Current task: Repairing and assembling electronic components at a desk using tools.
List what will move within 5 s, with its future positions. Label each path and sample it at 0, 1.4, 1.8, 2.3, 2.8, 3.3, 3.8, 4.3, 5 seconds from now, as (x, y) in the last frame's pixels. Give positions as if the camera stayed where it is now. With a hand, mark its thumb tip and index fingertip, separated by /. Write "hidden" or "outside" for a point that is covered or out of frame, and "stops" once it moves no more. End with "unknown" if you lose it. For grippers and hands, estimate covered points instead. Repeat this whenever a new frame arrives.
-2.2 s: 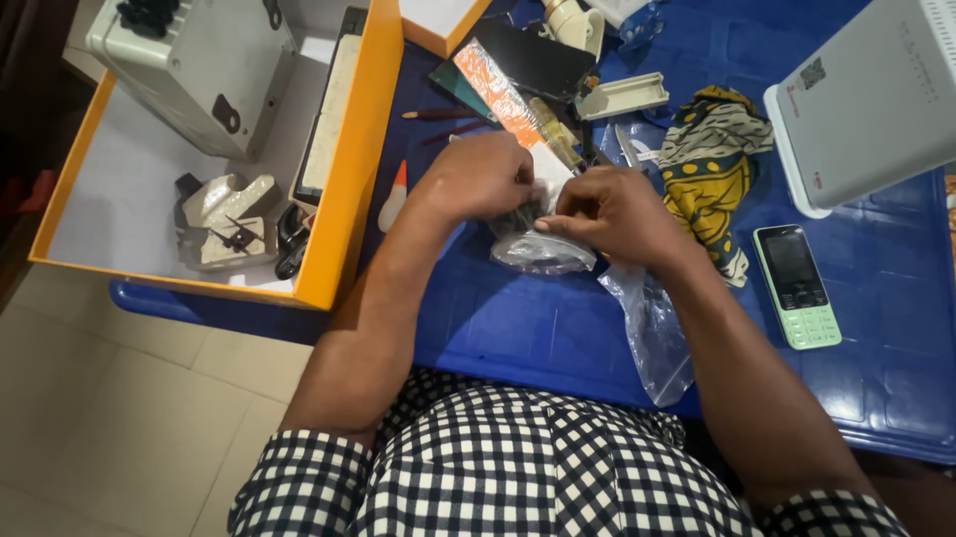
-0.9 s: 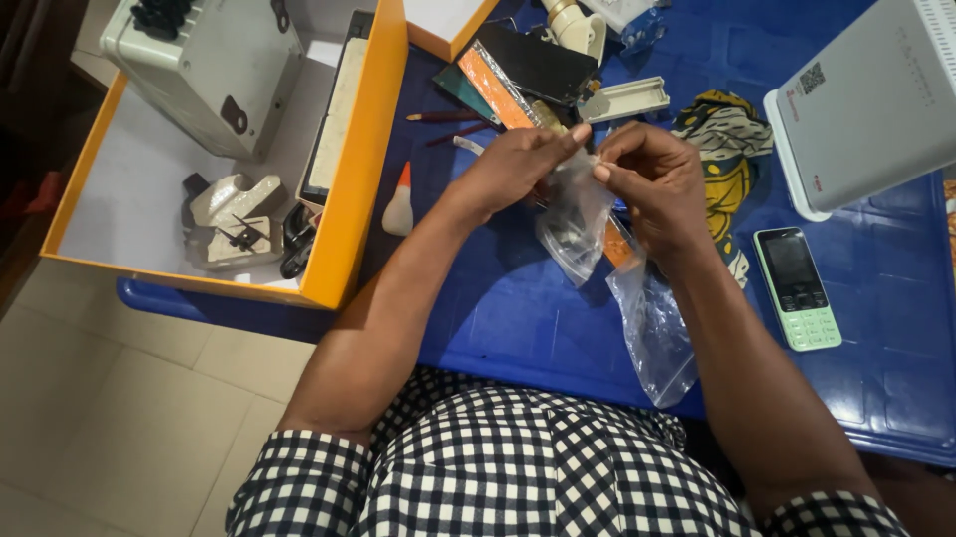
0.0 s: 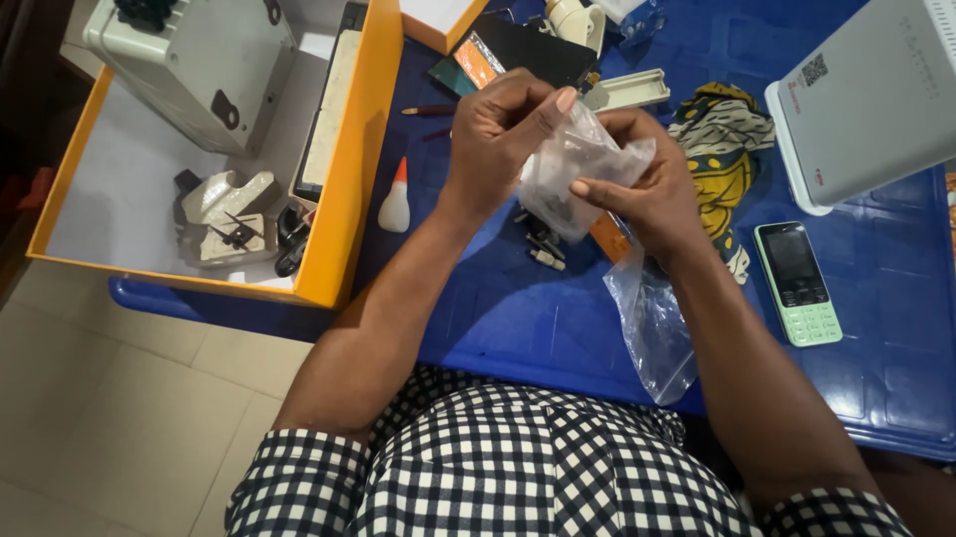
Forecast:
small crumpled translucent plastic bag: (575, 172) (603, 127) (596, 133) (596, 150) (596, 151) (602, 167) (569, 158) (548, 160) (554, 168)
left hand: (567, 99)/(565, 119) (590, 161)/(578, 139) (570, 121)/(570, 127) (583, 158)/(578, 158) (594, 175)/(603, 151) (593, 200)/(607, 173) (549, 143)/(553, 105) (534, 144)/(544, 92) (530, 166)/(547, 150)
right hand: (576, 188)/(592, 134) (648, 127)/(646, 113) (604, 156)/(622, 114) (630, 151)/(641, 125) (597, 170)/(613, 120) (622, 151)/(639, 139) (586, 168)/(611, 142) (575, 159)/(590, 155) (578, 173)/(564, 152)

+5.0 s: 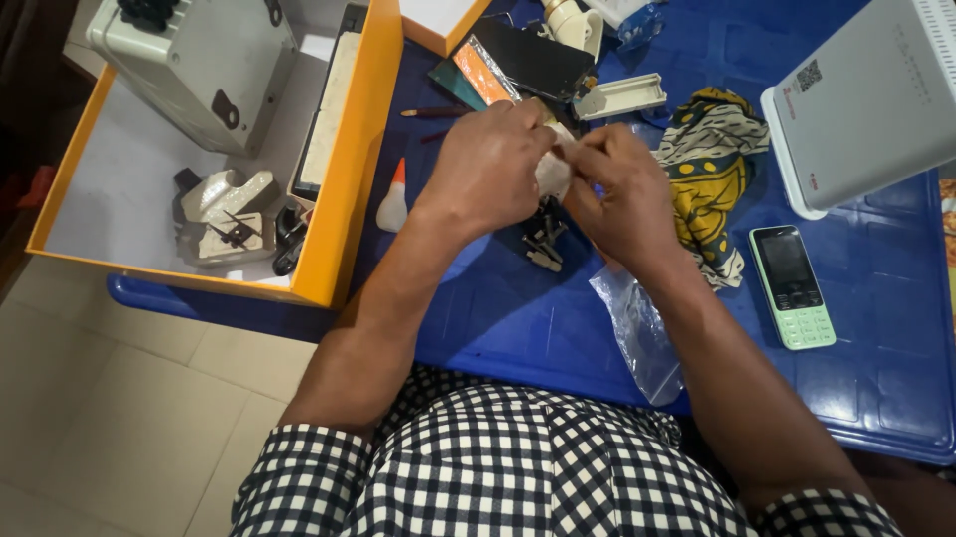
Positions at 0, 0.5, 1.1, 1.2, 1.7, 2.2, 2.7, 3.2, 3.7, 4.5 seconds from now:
small crumpled translucent plastic bag: (553, 167) (527, 163) (535, 173) (536, 174) (505, 158) (474, 142) stops
small black barrel plug with short wire: hidden hidden hidden hidden hidden hidden (594, 161) (628, 152) (625, 159) (621, 150)
left hand: (529, 166)/(546, 150) (494, 149)/(513, 133) (503, 147)/(510, 140) (519, 145)/(517, 126) (590, 142)/(554, 154) (600, 159)/(579, 161) (593, 137)/(587, 144) (623, 179)/(626, 141) (623, 173)/(627, 151) (612, 158)/(625, 150)
right hand: (576, 173)/(562, 152) (556, 209)/(540, 192) (566, 191)/(551, 164) (565, 192)/(553, 168) (565, 198)/(569, 190) (573, 206)/(565, 185) (602, 176)/(601, 162) (648, 146)/(634, 141) (639, 156)/(619, 153) (644, 163)/(615, 169)

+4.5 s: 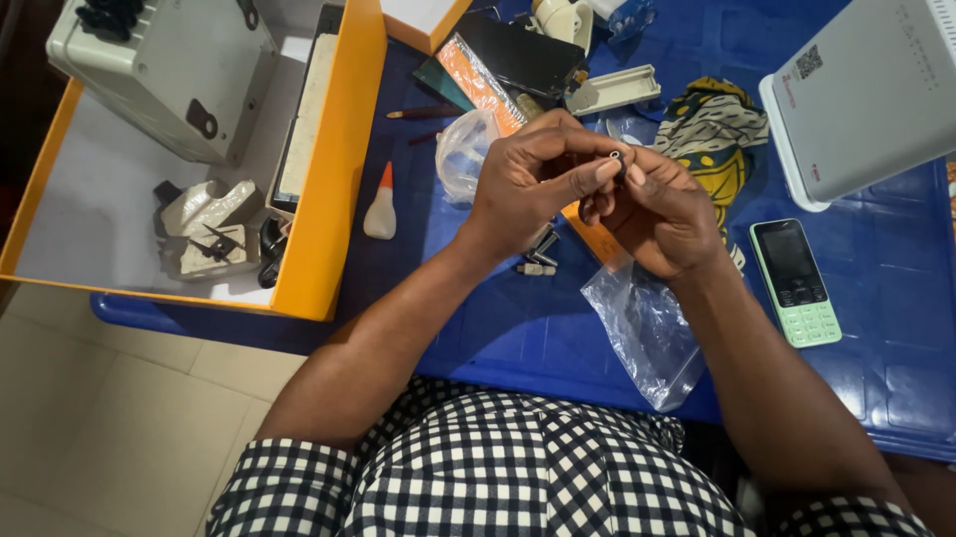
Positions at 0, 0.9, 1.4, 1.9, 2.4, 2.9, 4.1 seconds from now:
small black barrel plug with short wire: (615, 157) (602, 170) (615, 161) (612, 160) (589, 155) (569, 132) (573, 172)
left hand: (605, 167)/(619, 157) (593, 144)/(604, 165) (602, 165)/(607, 157) (593, 152)/(598, 144) (577, 134)/(575, 131) (579, 136)/(573, 134) (552, 137)/(567, 156)
right hand: (640, 168)/(611, 174) (625, 167)/(600, 178) (633, 157)/(616, 181) (648, 148)/(630, 173) (624, 165)/(619, 183) (562, 235)/(556, 212) (602, 185)/(611, 175)

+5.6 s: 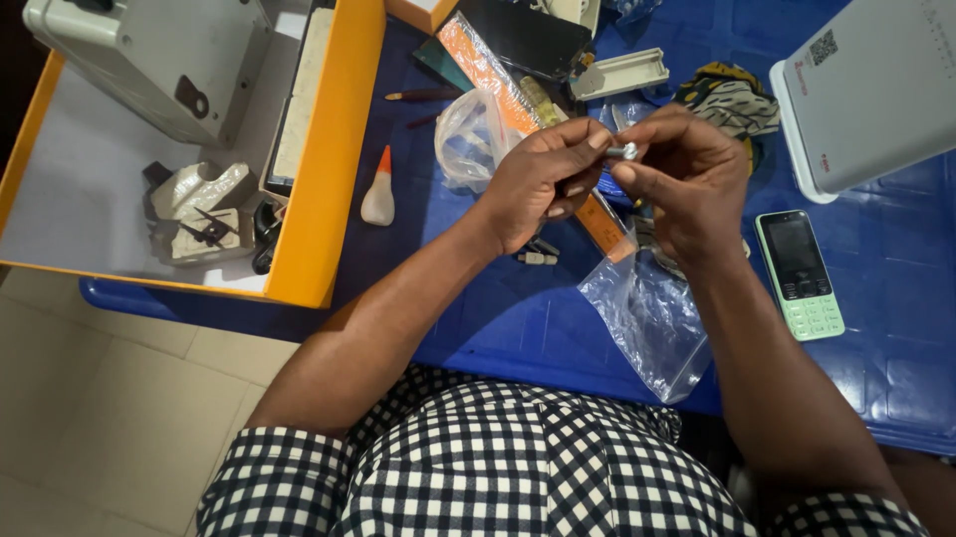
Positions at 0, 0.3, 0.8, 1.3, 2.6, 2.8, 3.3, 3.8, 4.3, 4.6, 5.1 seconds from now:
small black barrel plug with short wire: (606, 152) (602, 157) (607, 160) (603, 158) hidden hidden (632, 160) (607, 148) (606, 154) (608, 157) (654, 104)
small precision screwdriver with silver cap: (623, 151) (614, 160) (613, 163) (614, 164) (633, 144) (634, 143) (629, 143) (604, 126) (602, 130) (601, 129) (616, 141)
left hand: (600, 126)/(618, 157) (597, 128)/(611, 162) (602, 134)/(609, 165) (599, 128)/(611, 161) (620, 140)/(619, 159) (621, 145)/(620, 155) (628, 163)/(625, 173) (601, 137)/(600, 147) (595, 142)/(602, 151) (600, 141)/(603, 158) (620, 153)/(614, 172)
right hand: (620, 168)/(635, 137) (612, 180)/(622, 150) (624, 164)/(627, 159) (637, 148)/(632, 143) (630, 154)/(644, 133) (631, 153)/(645, 132) (647, 144)/(649, 130) (616, 141)/(613, 136) (598, 172)/(593, 158) (602, 160)/(602, 152) (665, 128)/(670, 70)

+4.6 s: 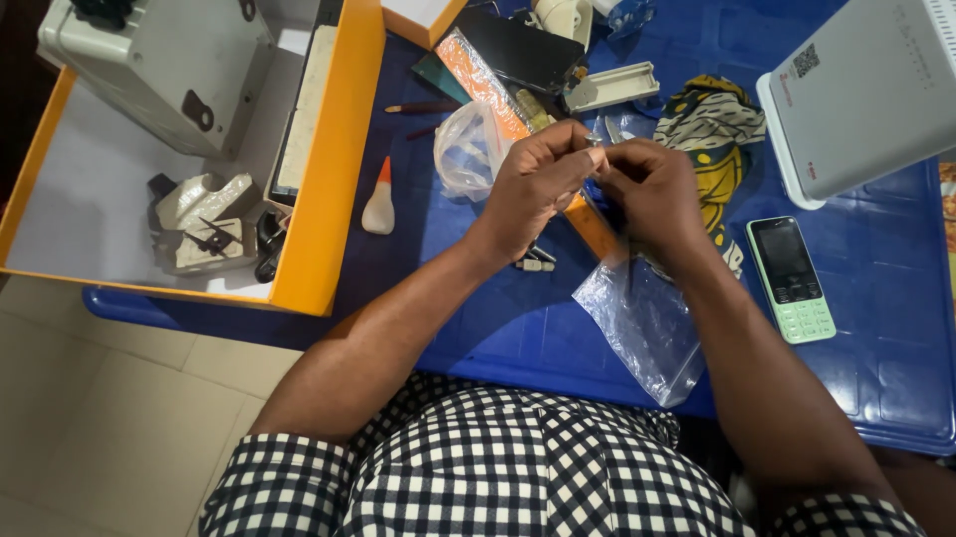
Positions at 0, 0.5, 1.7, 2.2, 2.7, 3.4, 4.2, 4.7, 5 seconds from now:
small black barrel plug with short wire: (600, 169) (643, 118) hidden (619, 180) (622, 197) (616, 215) (600, 179) hidden hidden
small precision screwdriver with silver cap: (593, 142) (608, 154) (582, 145) (581, 146) (585, 151) (587, 154) (577, 145) (642, 273) (658, 304)
left hand: (593, 153)/(595, 169) (612, 165)/(607, 182) (600, 153)/(597, 171) (597, 152)/(594, 173) (604, 158)/(598, 179) (607, 162)/(601, 178) (598, 150)/(603, 168) (658, 278)/(650, 267) (667, 318)/(666, 304)
right hand: (595, 171)/(595, 164) (654, 141)/(658, 86) (585, 201)/(570, 187) (621, 175)/(624, 163) (632, 202)/(630, 186) (628, 231)/(624, 208) (605, 202)/(605, 190) (589, 182)/(559, 206) (578, 223)/(560, 240)

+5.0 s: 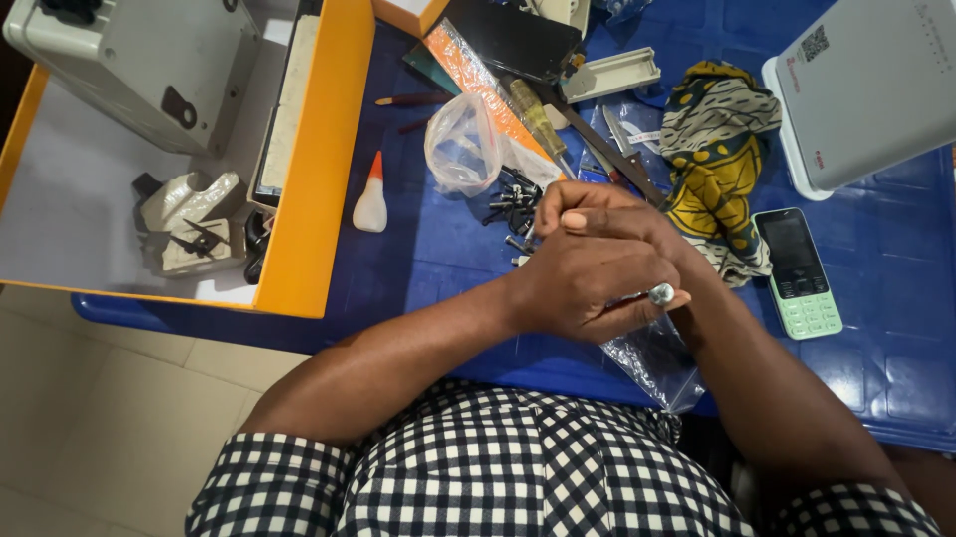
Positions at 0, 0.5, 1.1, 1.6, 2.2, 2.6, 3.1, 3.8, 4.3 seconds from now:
small precision screwdriver with silver cap: (659, 295) (660, 297) (669, 318) (669, 313) (647, 252) (626, 214) (646, 231) (644, 232) (607, 162)
left hand: (668, 311)/(667, 295) (665, 314)/(665, 299) (671, 331)/(674, 318) (669, 330)/(672, 315) (662, 268)/(653, 254) (641, 224)/(611, 229) (663, 244)/(626, 241) (660, 242)/(642, 236) (624, 169)/(612, 182)
right hand: (575, 213)/(557, 230) (569, 220)/(556, 229) (571, 237)/(565, 246) (572, 238)/(554, 255) (587, 178)/(574, 194) (612, 156)/(588, 173) (741, 243)/(750, 209) (815, 282)/(838, 240) (605, 175)/(603, 138)

